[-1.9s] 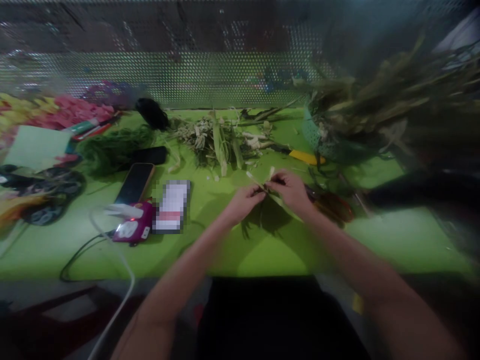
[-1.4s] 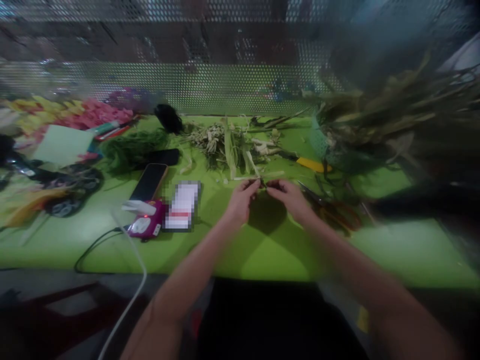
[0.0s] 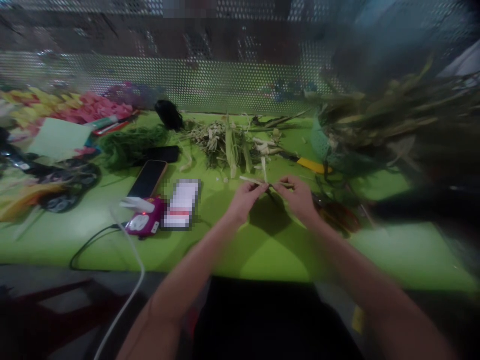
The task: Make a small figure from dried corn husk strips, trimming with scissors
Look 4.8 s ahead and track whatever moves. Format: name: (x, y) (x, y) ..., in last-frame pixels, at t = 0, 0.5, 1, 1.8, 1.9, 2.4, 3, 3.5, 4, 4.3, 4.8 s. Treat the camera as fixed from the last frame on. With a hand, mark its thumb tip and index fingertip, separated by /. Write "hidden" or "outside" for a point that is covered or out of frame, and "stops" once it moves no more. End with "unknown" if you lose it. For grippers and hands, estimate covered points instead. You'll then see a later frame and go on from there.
left hand: (268, 184)/(265, 189) (263, 181)/(263, 185) (262, 183)/(264, 183) (273, 190)/(275, 193) (274, 190)/(274, 194) (270, 190)/(266, 188) (265, 192)/(266, 190) (267, 196)/(272, 195) (274, 196)/(274, 195) (269, 192)/(271, 194) (268, 201)/(270, 203)
right hand: (273, 185)/(276, 189) (279, 183)/(279, 174) (263, 197)/(253, 196) (275, 183)/(278, 184) (274, 184)/(279, 187) (274, 188)/(274, 184) (275, 193)/(269, 191) (271, 194)/(269, 195) (272, 189)/(280, 186) (274, 188)/(275, 188) (271, 194)/(269, 192)

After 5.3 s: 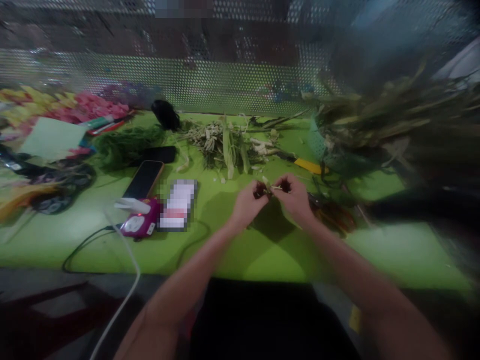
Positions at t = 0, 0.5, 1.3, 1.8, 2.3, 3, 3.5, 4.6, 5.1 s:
small corn husk strip figure: (269, 188) (270, 187) (269, 193) (270, 197) (270, 201) (270, 200) (269, 194) (260, 185) (262, 187)
left hand: (268, 196)/(266, 193) (268, 195)/(269, 188) (267, 202)/(268, 197) (266, 207)/(267, 203) (266, 211)/(267, 206) (269, 209)/(268, 206) (268, 201)/(266, 197) (259, 182)/(255, 179) (261, 183)/(259, 181)
right hand: (272, 189)/(276, 188) (272, 188)/(271, 187) (272, 195)/(275, 199) (272, 200)/(277, 202) unknown

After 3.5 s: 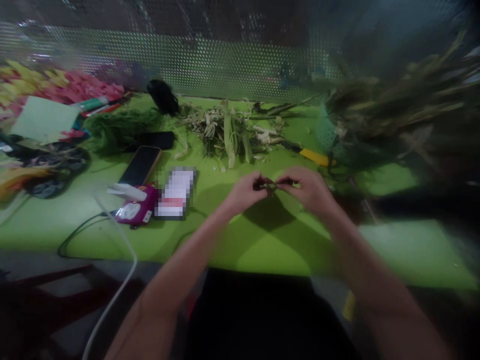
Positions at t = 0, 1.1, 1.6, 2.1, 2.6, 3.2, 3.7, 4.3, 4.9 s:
small corn husk strip figure: (271, 185) (261, 175) (264, 178) (265, 177) (270, 180) (273, 179) (277, 180) (277, 180) (283, 189)
left hand: (269, 193)/(268, 188) (261, 172)/(257, 169) (263, 173)/(261, 170) (266, 177)/(263, 176) (269, 178)/(268, 181) (273, 183)/(270, 180) (274, 185)/(272, 190) (276, 188)/(273, 193) (285, 199)/(282, 204)
right hand: (279, 184)/(276, 184) (266, 185)/(265, 185) (267, 186)/(269, 193) (274, 177)/(277, 182) (274, 177)/(280, 182) (276, 176)/(277, 177) (280, 173)/(286, 175) (279, 172)/(280, 179) (285, 168)/(288, 174)

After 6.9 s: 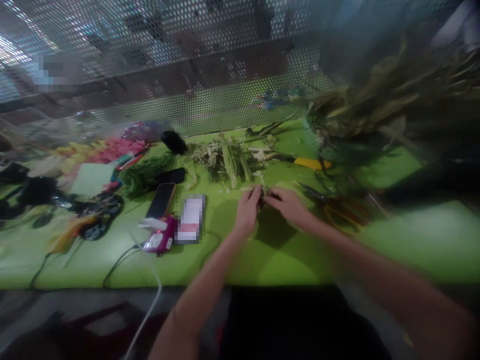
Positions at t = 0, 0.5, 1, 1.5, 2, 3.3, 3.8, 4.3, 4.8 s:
left hand: (260, 187)/(262, 193) (258, 187)/(257, 196) (258, 186)/(260, 191) (270, 197)/(271, 197) (272, 195)/(273, 196) (266, 193)/(266, 195) (266, 195)/(265, 195) stops
right hand: (264, 198)/(268, 205) (265, 200)/(270, 204) (268, 189)/(273, 195) (268, 191)/(275, 195) (272, 188)/(274, 190) (273, 187)/(274, 193) (272, 194)/(272, 196) (272, 191)/(273, 192) (269, 195)/(268, 197)

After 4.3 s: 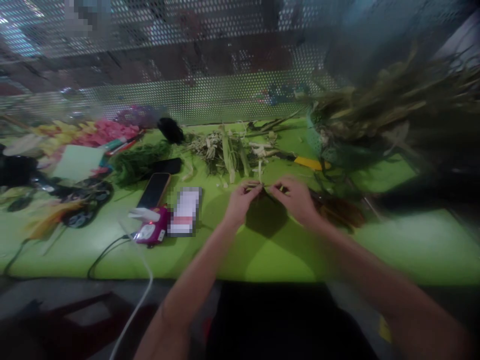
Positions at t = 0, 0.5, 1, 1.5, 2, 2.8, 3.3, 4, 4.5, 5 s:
left hand: (262, 188)/(260, 186) (264, 188)/(262, 188) (259, 184)/(255, 183) (262, 189)/(257, 185) (267, 192)/(264, 188) (263, 191)/(261, 190) (268, 198)/(269, 195) (267, 193)/(266, 189) (263, 195)/(264, 190) (273, 199)/(272, 197)
right hand: (271, 188)/(272, 190) (268, 192)/(267, 194) (269, 194)/(263, 189) (265, 201)/(256, 199) (269, 190)/(268, 190) (271, 196)/(265, 191) (269, 192)/(273, 192) (272, 189)/(271, 189) (270, 195)/(265, 192) (268, 191)/(280, 182)

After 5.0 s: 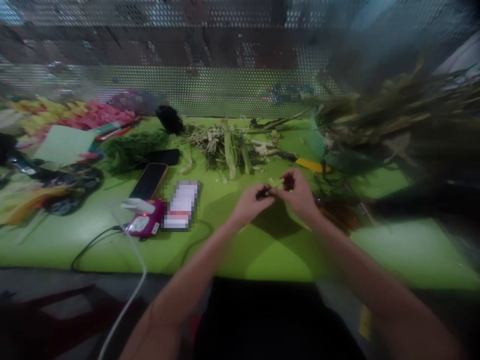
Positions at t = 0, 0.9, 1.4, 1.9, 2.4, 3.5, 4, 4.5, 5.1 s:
small corn husk strip figure: (272, 187) (268, 191) (269, 195) (271, 198) (271, 197) (274, 194) (276, 198) (273, 197) (269, 189)
left hand: (274, 198)/(273, 196) (270, 198)/(264, 193) (268, 204)/(267, 196) (269, 207)/(268, 199) (268, 206)/(267, 201) (279, 207)/(273, 202) (278, 204)/(278, 198) (277, 204)/(275, 199) (263, 195)/(267, 196)
right hand: (270, 189)/(281, 182) (270, 193)/(271, 191) (273, 197)/(274, 200) (278, 200)/(280, 203) (275, 199)/(275, 202) (272, 202)/(278, 196) unknown

